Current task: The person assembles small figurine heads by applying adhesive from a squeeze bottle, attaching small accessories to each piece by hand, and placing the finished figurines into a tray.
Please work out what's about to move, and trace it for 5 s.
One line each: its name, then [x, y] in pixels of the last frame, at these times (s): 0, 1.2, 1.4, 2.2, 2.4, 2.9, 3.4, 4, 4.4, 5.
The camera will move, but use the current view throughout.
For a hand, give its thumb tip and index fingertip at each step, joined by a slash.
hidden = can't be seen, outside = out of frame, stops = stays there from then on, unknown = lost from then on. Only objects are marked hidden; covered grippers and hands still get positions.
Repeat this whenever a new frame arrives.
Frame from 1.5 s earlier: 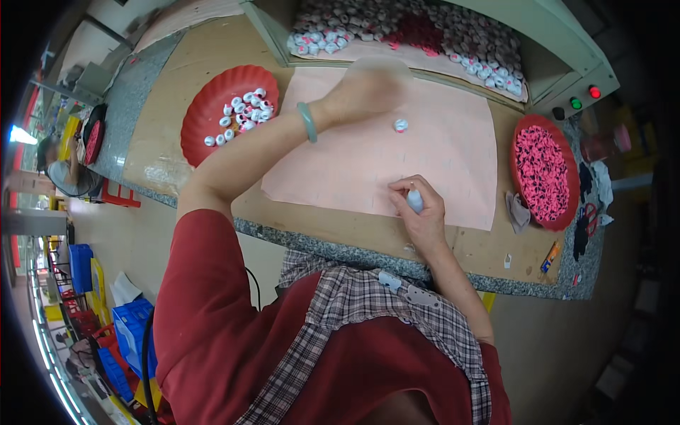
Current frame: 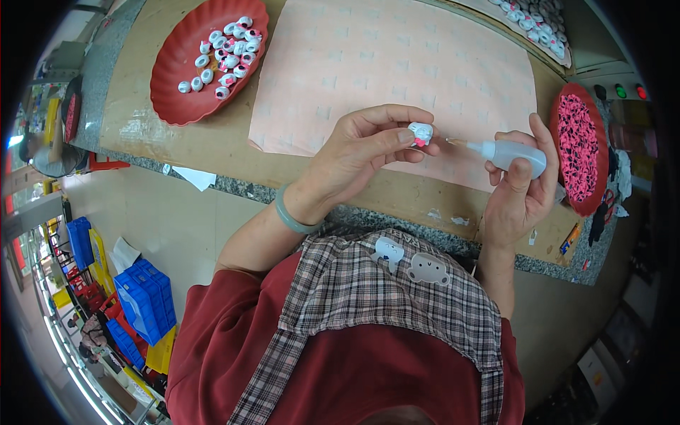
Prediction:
translucent glue squeeze bottle: [512, 156] [512, 167] [511, 169] [504, 175] [504, 175] [500, 174] [500, 177] [499, 180] [494, 179] [491, 176]
left hand: [410, 131]/[430, 118] [414, 143]/[431, 119] [412, 136]/[430, 117] [419, 145]/[430, 128] [420, 147]/[431, 130] [422, 147]/[431, 133] [420, 147]/[427, 131] [419, 144]/[425, 128] stops

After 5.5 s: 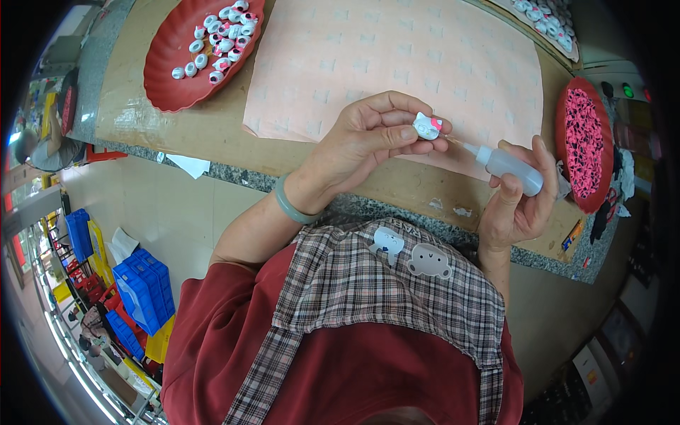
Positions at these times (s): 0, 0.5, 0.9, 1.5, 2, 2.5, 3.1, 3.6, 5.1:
translucent glue squeeze bottle: [509, 169] [505, 168] [508, 170] [501, 169] [511, 142] [501, 36] outside outside outside
white cat figurine head with pink bow: [427, 126] [427, 126] [427, 126] [422, 122] [417, 119] [396, 111] [397, 118] hidden [402, 123]
right hand: [510, 174]/[537, 140] [505, 170]/[531, 139] [505, 172]/[532, 141] [497, 170]/[524, 139] [507, 144]/[520, 120] [479, 36]/[479, 26] outside outside outside

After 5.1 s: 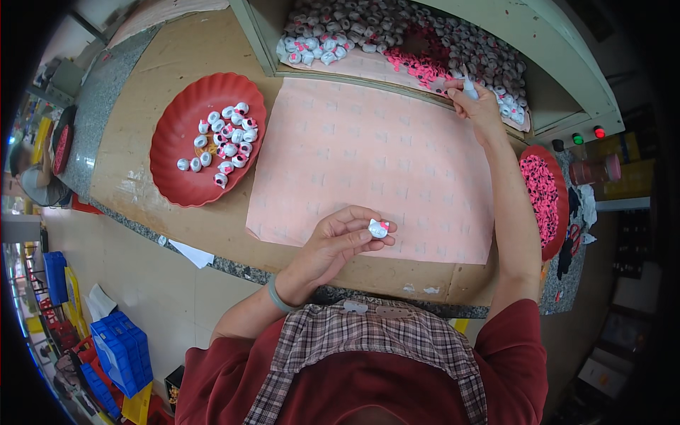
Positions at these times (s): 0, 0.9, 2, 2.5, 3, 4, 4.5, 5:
translucent glue squeeze bottle: [470, 88] [419, 225] [434, 239] [431, 241] [427, 248] [419, 241] stops
tiny pink sunglasses: hidden [393, 214] [396, 237] [392, 239] [394, 240] hidden hidden hidden
left hand: [369, 231]/[380, 218] [372, 225]/[380, 209] [383, 237]/[390, 216] [387, 246]/[393, 223] [389, 245]/[393, 223] [386, 240]/[390, 224] stops
right hand: [449, 91]/[446, 88] [401, 213]/[395, 199] [406, 240]/[407, 233] [402, 240]/[408, 233] [401, 241]/[410, 238] [396, 237]/[402, 225] [391, 238]/[395, 229] unknown

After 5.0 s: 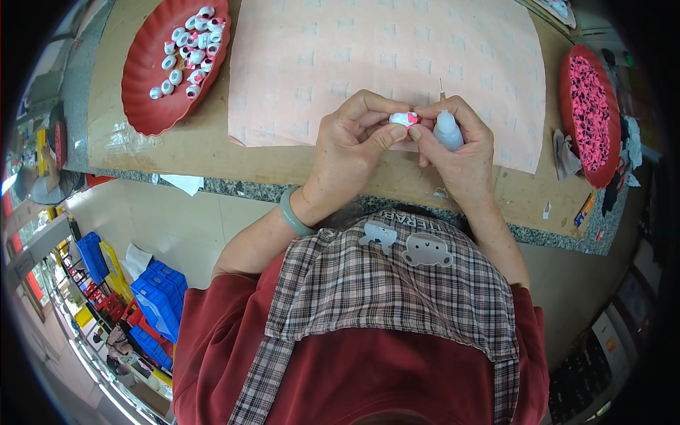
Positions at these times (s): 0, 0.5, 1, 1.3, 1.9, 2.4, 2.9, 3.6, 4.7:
translucent glue squeeze bottle: [448, 130] [447, 130] [450, 131] [448, 128] [450, 129] [450, 127] [465, 120] [452, 129] [433, 141]
white cat figurine head with pink bow: [403, 119] [398, 113] [402, 118] [400, 116] [401, 116] [400, 117] [381, 99] hidden hidden
tiny pink sunglasses: hidden [405, 122] hidden hidden hidden [403, 126] [382, 105] hidden hidden
left hand: [402, 125]/[406, 108] [394, 119]/[396, 101] [399, 124]/[400, 105] [398, 123]/[399, 104] [403, 126]/[402, 103] [392, 119]/[399, 102] [360, 94]/[382, 78] outside unknown

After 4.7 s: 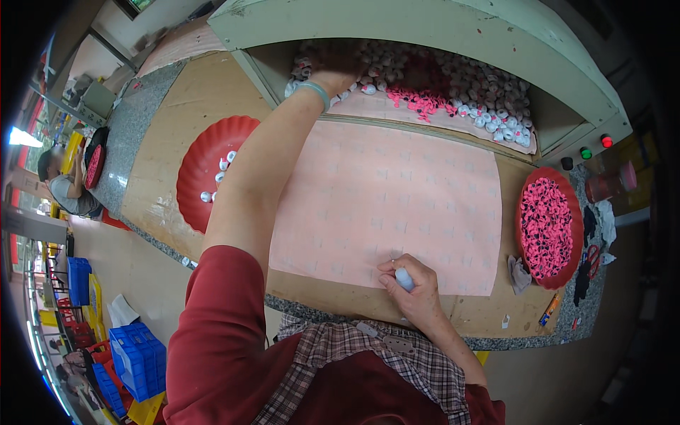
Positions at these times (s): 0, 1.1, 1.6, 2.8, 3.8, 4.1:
translucent glue squeeze bottle: [404, 278] [408, 275] [437, 272] [471, 267] [463, 288] [459, 288]
white cat figurine head with pink bow: hidden [407, 173] [386, 200] [398, 261] stops
left hand: [364, 62]/[357, 37] [404, 175]/[408, 163] [387, 204]/[395, 188] [386, 263]/[402, 242] [387, 264]/[404, 248] [385, 263]/[402, 247]
right hand: [383, 276]/[385, 269] [388, 271]/[390, 264] [436, 263]/[435, 248] [474, 269]/[483, 243] [468, 293]/[485, 261] [463, 294]/[480, 261]

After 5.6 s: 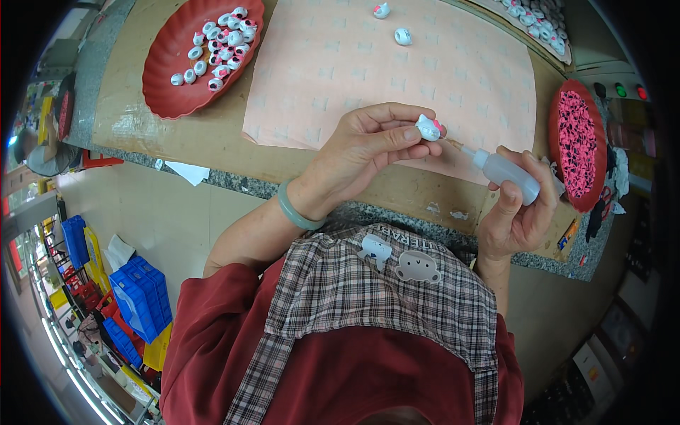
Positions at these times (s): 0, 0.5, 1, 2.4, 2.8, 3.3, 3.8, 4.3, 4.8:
translucent glue squeeze bottle: [507, 174] [509, 175] [504, 176] outside outside [482, 71] [487, 131] [476, 148] [475, 146]
white cat figurine head with pink bow: [429, 127] [427, 127] [425, 127] [395, 104] [393, 99] [392, 92] [408, 117] [413, 123] [415, 130]
tiny pink sunglasses: hidden hidden hidden hidden hidden [444, 62] [444, 117] [431, 138] [419, 138]
left hand: [414, 126]/[431, 112] [409, 126]/[431, 113] [408, 125]/[430, 113] [377, 105]/[397, 93] unknown
right hand: [507, 182]/[529, 156] [513, 186]/[531, 156] [510, 183]/[526, 151] outside outside [450, 70]/[451, 64] [450, 127]/[452, 114] [439, 144]/[442, 132] [434, 141]/[453, 138]

